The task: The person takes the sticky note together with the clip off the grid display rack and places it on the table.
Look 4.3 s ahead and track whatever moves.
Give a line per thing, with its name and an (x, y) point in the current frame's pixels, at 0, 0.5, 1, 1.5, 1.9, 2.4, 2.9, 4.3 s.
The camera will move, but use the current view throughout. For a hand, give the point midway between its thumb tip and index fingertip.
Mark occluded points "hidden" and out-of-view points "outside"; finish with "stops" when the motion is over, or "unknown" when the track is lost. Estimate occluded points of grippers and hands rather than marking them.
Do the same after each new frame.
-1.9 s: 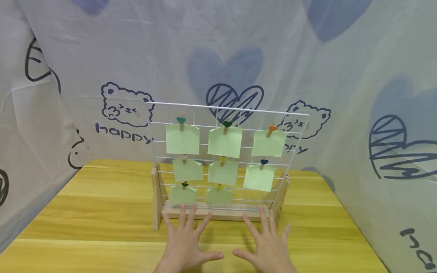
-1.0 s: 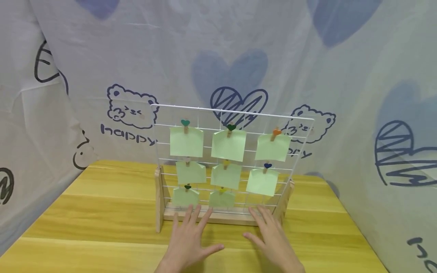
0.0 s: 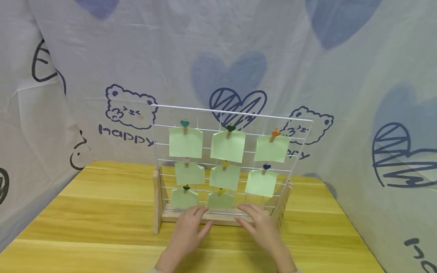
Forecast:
left hand: (210, 211) (211, 206) (210, 200) stops
right hand: (234, 208) (225, 203) (219, 198) (216, 191) (217, 189) stops

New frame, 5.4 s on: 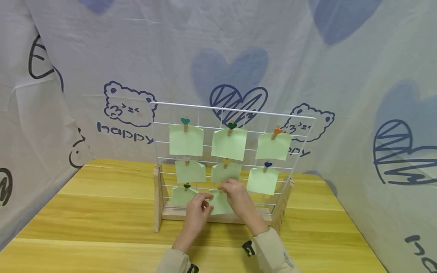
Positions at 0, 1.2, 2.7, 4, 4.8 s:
light green sticky note: (221, 203) (222, 205) (231, 212) (241, 220) (249, 227)
yellow heart clip: hidden (231, 194) (254, 213) (274, 223) (283, 230)
left hand: (212, 198) (213, 201) (221, 208) (232, 216) (239, 220)
right hand: (220, 186) (230, 190) (249, 205) (270, 216) (278, 222)

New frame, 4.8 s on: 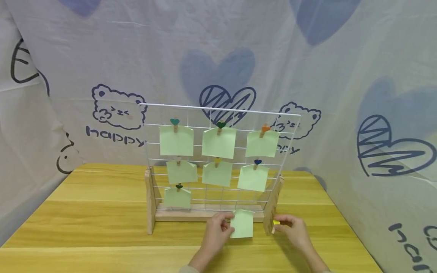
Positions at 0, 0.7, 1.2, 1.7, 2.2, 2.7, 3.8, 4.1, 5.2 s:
light green sticky note: (242, 224) (250, 232) (257, 238) (263, 245) (267, 249) (270, 251) stops
yellow heart clip: (275, 226) (280, 229) (282, 236) (281, 240) (280, 242) stops
left hand: (232, 218) (239, 225) (245, 231) (250, 236) (251, 240) (253, 242) (247, 228) (243, 225) (225, 215)
right hand: (270, 218) (275, 222) (277, 229) (275, 233) (275, 234) (274, 235) (271, 226) (265, 225) (239, 208)

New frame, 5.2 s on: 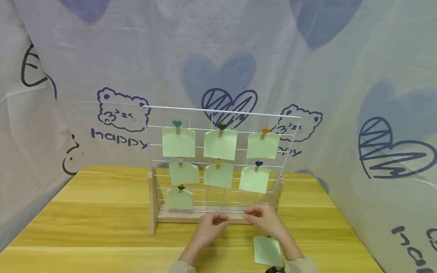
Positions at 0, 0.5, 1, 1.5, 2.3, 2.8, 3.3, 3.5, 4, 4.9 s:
left hand: (227, 217) (218, 211) (208, 208) (199, 205) (186, 202) (179, 199) (171, 196) (171, 196) (175, 197) (176, 197)
right hand: (241, 209) (230, 206) (219, 201) (204, 197) (187, 196) (182, 193) (181, 189) stops

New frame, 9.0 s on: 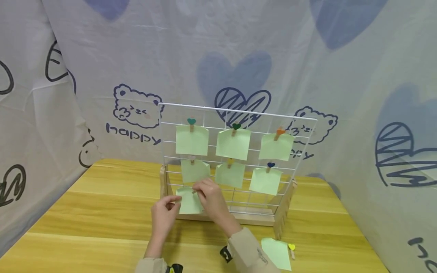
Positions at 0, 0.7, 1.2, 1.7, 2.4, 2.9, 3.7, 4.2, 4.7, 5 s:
light green sticky note: (189, 201) (191, 202) (194, 204) (199, 206) (209, 209) (218, 213) (227, 217) (234, 220) (240, 226) (245, 229)
dark green heart clip: (195, 191) (202, 195) (207, 201) (215, 204) (226, 209) (235, 214) (250, 219) (257, 224) (264, 230) (268, 232)
left hand: (181, 198) (181, 199) (185, 201) (190, 202) (200, 204) (208, 206) (217, 210) (224, 213) (230, 219) (234, 221)
right hand: (194, 186) (201, 189) (206, 193) (214, 196) (224, 202) (232, 207) (247, 212) (254, 217) (260, 223) (265, 224)

